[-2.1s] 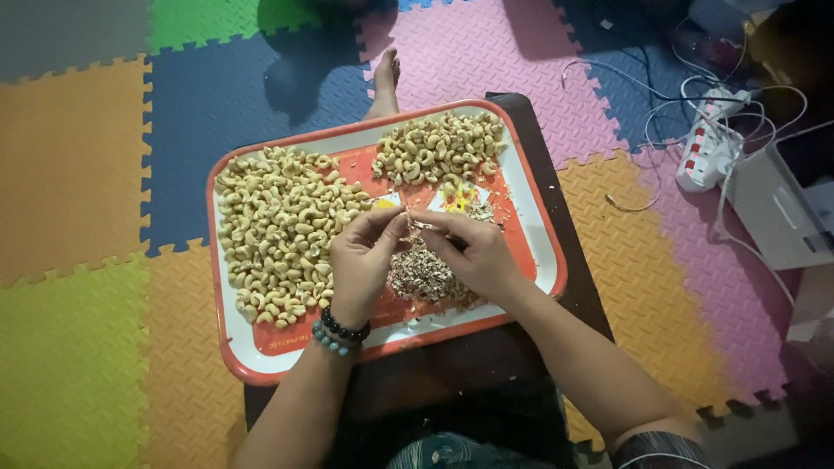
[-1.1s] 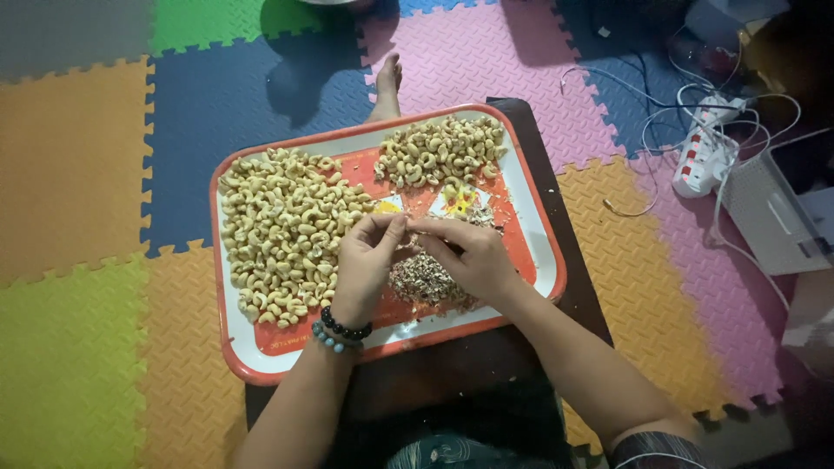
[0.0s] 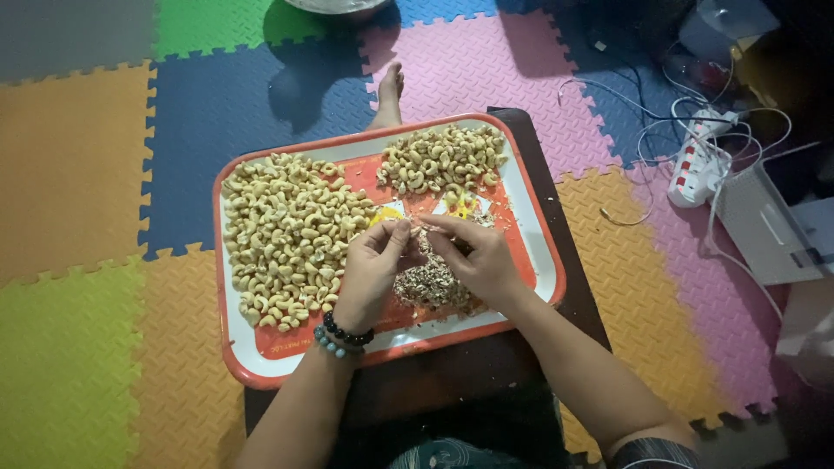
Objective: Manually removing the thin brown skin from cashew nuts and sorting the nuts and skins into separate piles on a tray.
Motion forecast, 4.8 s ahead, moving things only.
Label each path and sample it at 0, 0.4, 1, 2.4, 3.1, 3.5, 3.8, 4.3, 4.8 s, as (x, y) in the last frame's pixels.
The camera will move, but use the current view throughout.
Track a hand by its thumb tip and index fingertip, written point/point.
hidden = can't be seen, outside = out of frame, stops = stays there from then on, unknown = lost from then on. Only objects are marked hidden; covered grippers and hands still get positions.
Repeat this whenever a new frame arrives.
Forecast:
cashew nut: (410, 223) (407, 223) (408, 224) (419, 225) (414, 223) (417, 224) (420, 227) (427, 236) (410, 224)
left hand: (405, 220)/(415, 236) (401, 219)/(409, 235) (404, 221)/(411, 237) (415, 233)/(416, 231) (414, 230)/(417, 234) (415, 230)/(416, 228) (416, 232)/(419, 230) (422, 241)/(429, 237) (404, 225)/(411, 221)

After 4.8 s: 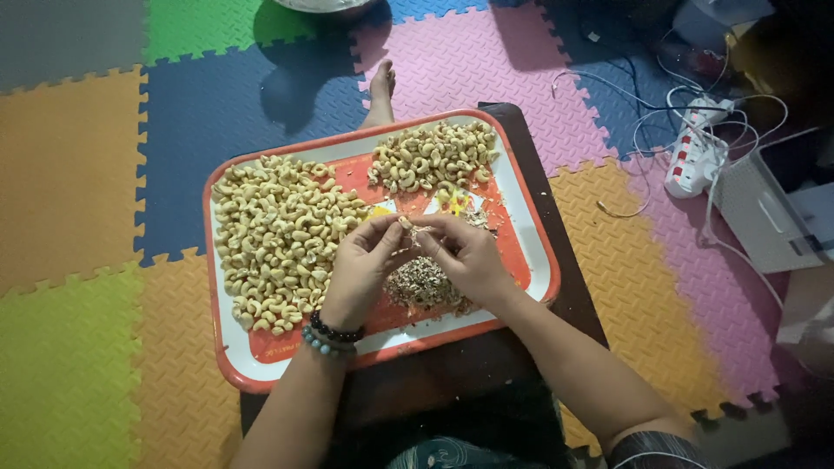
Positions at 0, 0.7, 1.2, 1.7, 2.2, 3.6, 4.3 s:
small dark-handled knife: (446, 240) (450, 245) (449, 247) (466, 230) (452, 244) stops
right hand: (421, 235)/(413, 221) (424, 232)/(413, 216) (421, 233)/(414, 228) (439, 221)/(430, 209) (424, 233)/(415, 216) stops

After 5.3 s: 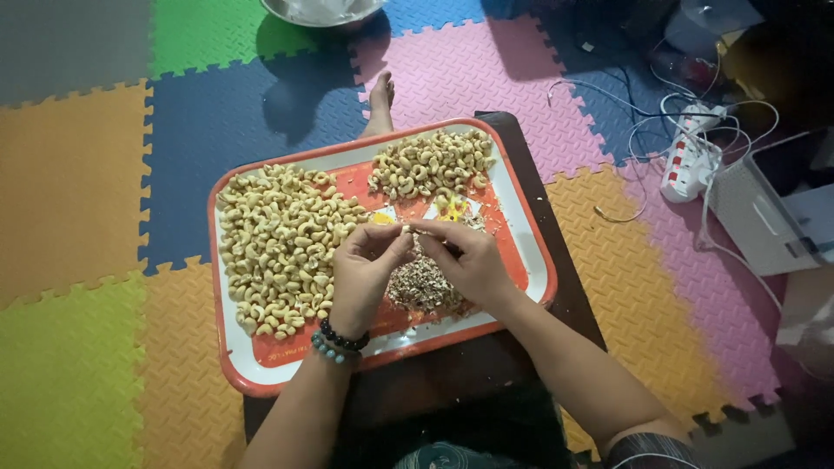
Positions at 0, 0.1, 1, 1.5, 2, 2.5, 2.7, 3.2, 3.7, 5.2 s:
small dark-handled knife: (451, 246) (452, 246) (487, 239) (503, 236) (451, 243) (462, 237) (453, 245) (477, 249) (452, 244) (458, 250)
left hand: (409, 236)/(399, 229) (410, 236)/(400, 230) (367, 218)/(360, 213) (405, 237)/(404, 220) (414, 241)/(416, 225) (410, 234)/(406, 221) (411, 236)/(404, 224) (412, 237)/(405, 229) (406, 231)/(405, 228) (404, 234)/(406, 219)
right hand: (423, 236)/(412, 221) (424, 237)/(414, 224) (470, 194)/(461, 174) (457, 229)/(456, 220) (420, 239)/(418, 231) (437, 226)/(425, 202) (428, 239)/(416, 213) (430, 236)/(408, 219) (426, 235)/(417, 216) (422, 236)/(409, 222)

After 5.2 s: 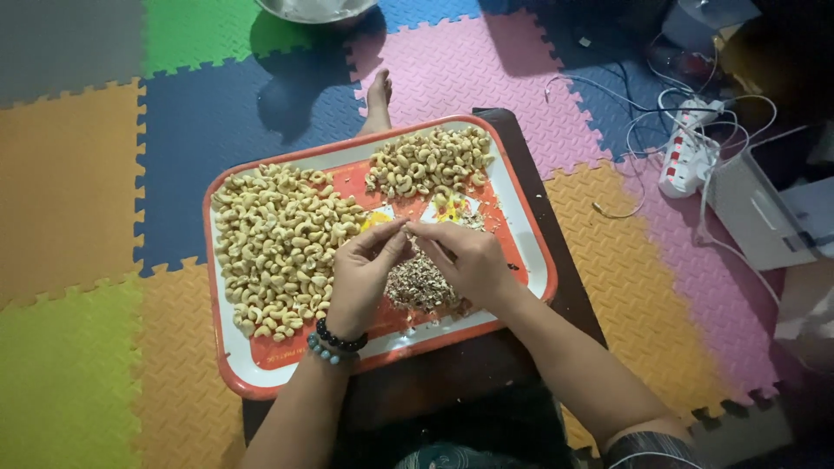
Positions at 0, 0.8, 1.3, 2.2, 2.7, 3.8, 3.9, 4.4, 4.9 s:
small dark-handled knife: (456, 250) (451, 245) (454, 238) (457, 242) (467, 250) (466, 248) (467, 245) (469, 245) (493, 237)
left hand: (401, 234)/(404, 219) (401, 231)/(402, 217) (399, 232)/(408, 220) (400, 229)/(412, 234) (396, 226)/(407, 240) (402, 230)/(411, 239) (401, 230)/(409, 239) (396, 225)/(403, 237) (375, 215)/(377, 224)
right hand: (420, 236)/(406, 222) (425, 242)/(414, 225) (431, 234)/(418, 214) (428, 234)/(419, 218) (421, 238)/(407, 225) (427, 230)/(418, 220) (432, 225)/(423, 213) (423, 240)/(407, 226) (454, 201)/(441, 182)

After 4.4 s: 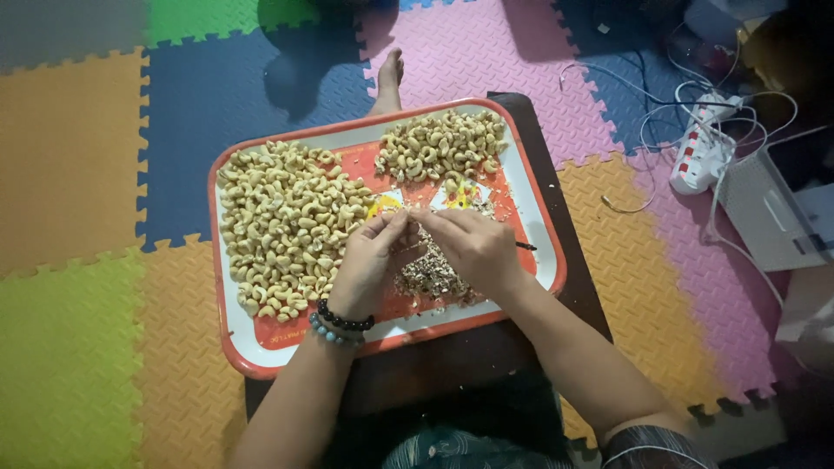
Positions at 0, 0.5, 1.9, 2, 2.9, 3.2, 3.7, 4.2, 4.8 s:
small dark-handled knife: (477, 232) (503, 225) (453, 233) (454, 234) (462, 241) (460, 237) (458, 239) (464, 238) (463, 229)
left hand: (402, 210)/(409, 222) (382, 199)/(383, 208) (412, 219)/(412, 201) (418, 226)/(415, 203) (416, 227)/(410, 209) (415, 225)/(409, 207) (417, 227)/(410, 208) (412, 221)/(416, 211) (402, 211)/(407, 199)
right hand: (430, 226)/(414, 211) (464, 186)/(452, 166) (428, 231)/(416, 204) (428, 230)/(416, 204) (425, 226)/(414, 207) (428, 232)/(418, 209) (427, 224)/(417, 207) (430, 223)/(419, 208) (440, 221)/(429, 201)

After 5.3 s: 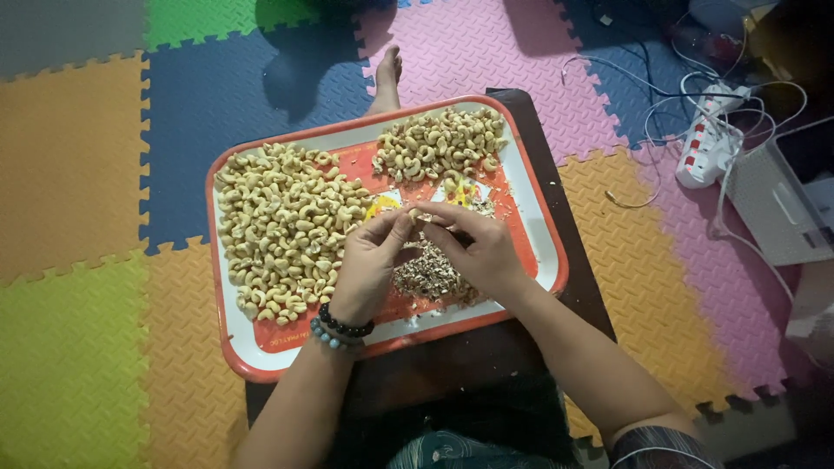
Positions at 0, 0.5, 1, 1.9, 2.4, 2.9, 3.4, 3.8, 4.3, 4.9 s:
small dark-handled knife: (459, 234) (468, 234) (468, 238) (481, 183) (468, 199) (461, 215) (468, 215) (472, 213) (458, 232) (472, 235)
cashew nut: hidden hidden hidden hidden (426, 204) (422, 224) (426, 222) (414, 216) stops
left hand: (408, 217)/(415, 207) (414, 218)/(410, 208) (417, 223)/(412, 215) (380, 205)/(371, 186) (411, 218)/(408, 202) (420, 230)/(416, 217) (425, 230)/(419, 224) (415, 223)/(411, 206) stops
right hand: (425, 226)/(417, 202) (437, 211)/(424, 196) (430, 220)/(420, 208) (466, 186)/(458, 158) (427, 209)/(431, 170) (422, 229)/(432, 178) (432, 217)/(447, 162) (450, 198)/(433, 172) (430, 232)/(422, 207) (427, 218)/(414, 208)

